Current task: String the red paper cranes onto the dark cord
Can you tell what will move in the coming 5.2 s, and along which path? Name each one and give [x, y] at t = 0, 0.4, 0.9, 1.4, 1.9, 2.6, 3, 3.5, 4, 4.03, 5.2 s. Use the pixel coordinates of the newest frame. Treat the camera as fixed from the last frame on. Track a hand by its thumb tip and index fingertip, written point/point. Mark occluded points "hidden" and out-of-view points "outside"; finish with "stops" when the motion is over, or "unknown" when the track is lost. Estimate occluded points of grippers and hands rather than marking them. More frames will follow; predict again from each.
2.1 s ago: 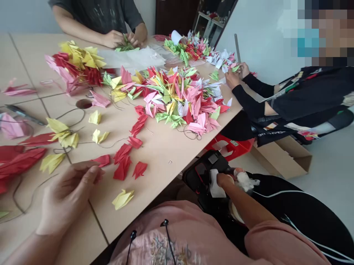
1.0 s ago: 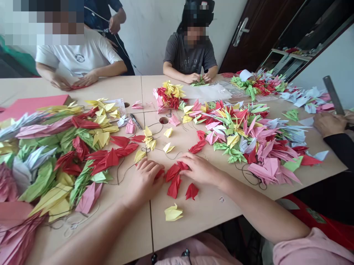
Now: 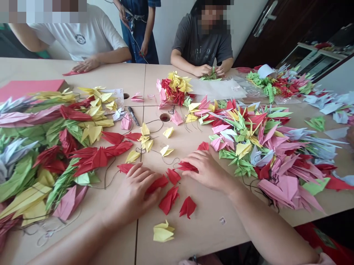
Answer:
string of red paper cranes on dark cord: [180, 172] [183, 170] [183, 166] [180, 158] [178, 158] [176, 151] [180, 166] [180, 167] [184, 167] [184, 167] [178, 168]
left hand: [158, 186]/[163, 180] [167, 176]/[172, 168] [173, 175]/[178, 169] [174, 163]/[174, 160] [173, 167]/[171, 148] [161, 153]/[157, 147] [170, 163]/[171, 150] [153, 179]/[164, 164] [159, 195]/[166, 178] [158, 194]/[165, 178] [151, 177]/[163, 170]
right hand: [183, 171]/[179, 163] [208, 157]/[192, 153] [197, 162]/[187, 154] [190, 159]/[189, 159] [195, 160]/[182, 158] [199, 168]/[192, 148] [193, 162]/[190, 152] [194, 163]/[190, 162] [180, 187]/[176, 191] [181, 185]/[177, 190] [176, 174]/[172, 170]

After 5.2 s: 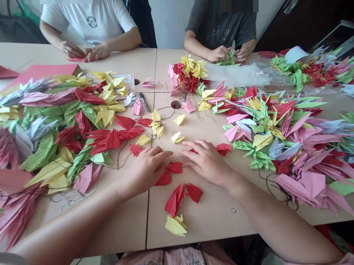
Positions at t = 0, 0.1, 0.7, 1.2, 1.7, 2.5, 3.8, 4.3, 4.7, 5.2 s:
string of red paper cranes on dark cord: [188, 155] [187, 155] [195, 157] [190, 152] [189, 154] [178, 137] [170, 154] [183, 150] [181, 133] [184, 139]
left hand: [162, 161]/[173, 156] [164, 160]/[172, 161] [162, 157]/[163, 162] [151, 140]/[150, 145] [141, 99]/[142, 101] [162, 140]/[170, 126] [170, 163]/[173, 143] [165, 149]/[158, 154] [151, 133]/[146, 140] [165, 146]/[158, 150]
right hand: [186, 160]/[182, 156] [184, 160]/[182, 162] [190, 152]/[193, 157] [192, 156]/[190, 147] [191, 161]/[194, 162] [192, 153]/[167, 144] [176, 151]/[176, 148] [214, 143]/[177, 126] [211, 137]/[202, 108] [203, 132]/[207, 121]

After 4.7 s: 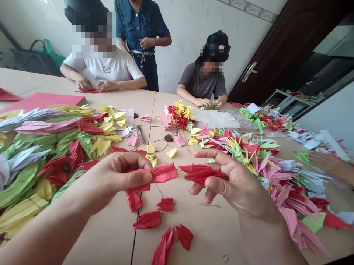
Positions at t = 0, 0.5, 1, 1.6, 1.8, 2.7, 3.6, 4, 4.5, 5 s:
string of red paper cranes on dark cord: [180, 174] [181, 178] [182, 182] [180, 188] [182, 192] [175, 198] [173, 195] [174, 196] [169, 204] [170, 205]
left hand: [155, 173]/[148, 177] [165, 184]/[157, 187] [170, 182]/[162, 187] [174, 196]/[170, 201] [174, 195]/[176, 194] [169, 181]/[181, 196] [179, 193]/[182, 198] [179, 195]/[183, 199] [175, 186]/[179, 209] [174, 182]/[180, 210]
right hand: [202, 180]/[195, 156] [196, 174]/[198, 165] [196, 178]/[197, 172] [191, 187]/[191, 171] [196, 193]/[193, 185] [209, 192]/[202, 188] [194, 189]/[192, 187] [195, 187]/[194, 187] [193, 186]/[193, 186] [196, 192]/[190, 177]

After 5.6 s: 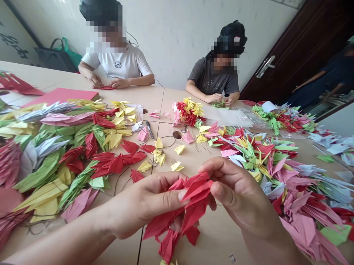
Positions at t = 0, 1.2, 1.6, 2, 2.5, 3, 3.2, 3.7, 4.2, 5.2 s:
string of red paper cranes on dark cord: [185, 202] [185, 194] [180, 187] [177, 198] [182, 191] [182, 187] [182, 186] [184, 189] [185, 192] [186, 188]
left hand: [192, 194]/[193, 201] [188, 182]/[192, 181] [186, 178]/[183, 174] [187, 181]/[184, 174] [176, 183]/[185, 177] [189, 183]/[190, 179] [193, 188]/[191, 179] [195, 192]/[186, 184] [195, 195]/[190, 182] [196, 201]/[185, 144]
right hand: [208, 187]/[201, 174] [196, 192]/[189, 178] [199, 193]/[200, 171] [199, 196]/[196, 171] [200, 194]/[203, 168] [192, 196]/[202, 164] [193, 194]/[200, 161] [195, 198]/[199, 162] [194, 196]/[195, 162] [192, 177]/[194, 168]

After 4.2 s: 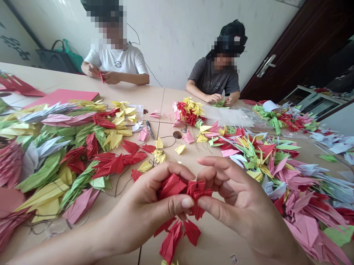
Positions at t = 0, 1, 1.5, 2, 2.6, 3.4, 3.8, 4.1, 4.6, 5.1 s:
string of red paper cranes on dark cord: [185, 191] [187, 188] [194, 187] [194, 189] outside [185, 177] [219, 190] [192, 180] [192, 183] [168, 160]
left hand: [196, 194]/[191, 182] [196, 201]/[185, 144] [190, 205]/[190, 150] [185, 190]/[187, 155] [156, 174]/[175, 162] [185, 173]/[186, 160] [183, 175]/[183, 177] [191, 188]/[192, 164] [183, 177]/[191, 167] [174, 160]/[174, 147]
right hand: [195, 196]/[196, 161] [192, 176]/[195, 168] [203, 166]/[206, 158] [205, 165]/[200, 156] outside [191, 182]/[191, 162] [224, 173]/[223, 164] [208, 177]/[207, 169] [201, 193]/[197, 177] [203, 194]/[194, 186]

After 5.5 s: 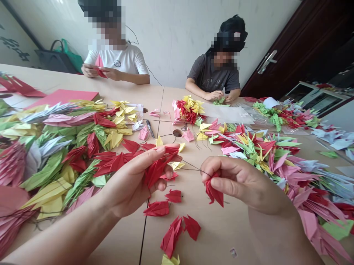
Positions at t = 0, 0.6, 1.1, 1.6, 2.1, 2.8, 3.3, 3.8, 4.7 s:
string of red paper cranes on dark cord: [163, 163] [162, 163] [160, 168] [209, 173] [162, 168] [178, 178] [160, 153] [161, 152] [177, 165]
left hand: [168, 148]/[176, 147] [168, 161]/[164, 146] [166, 154]/[165, 150] [175, 176]/[179, 154] [177, 175]/[179, 146] [179, 164]/[173, 174] [161, 140]/[154, 143] [165, 141]/[156, 143] [178, 160]/[173, 157]
right hand: [208, 180]/[205, 183] [215, 189]/[208, 161] [224, 163]/[222, 149] [248, 142]/[243, 130] [238, 141]/[239, 128] [198, 196]/[188, 152] [235, 163]/[212, 135] [221, 157]/[221, 146] [268, 135]/[260, 136]

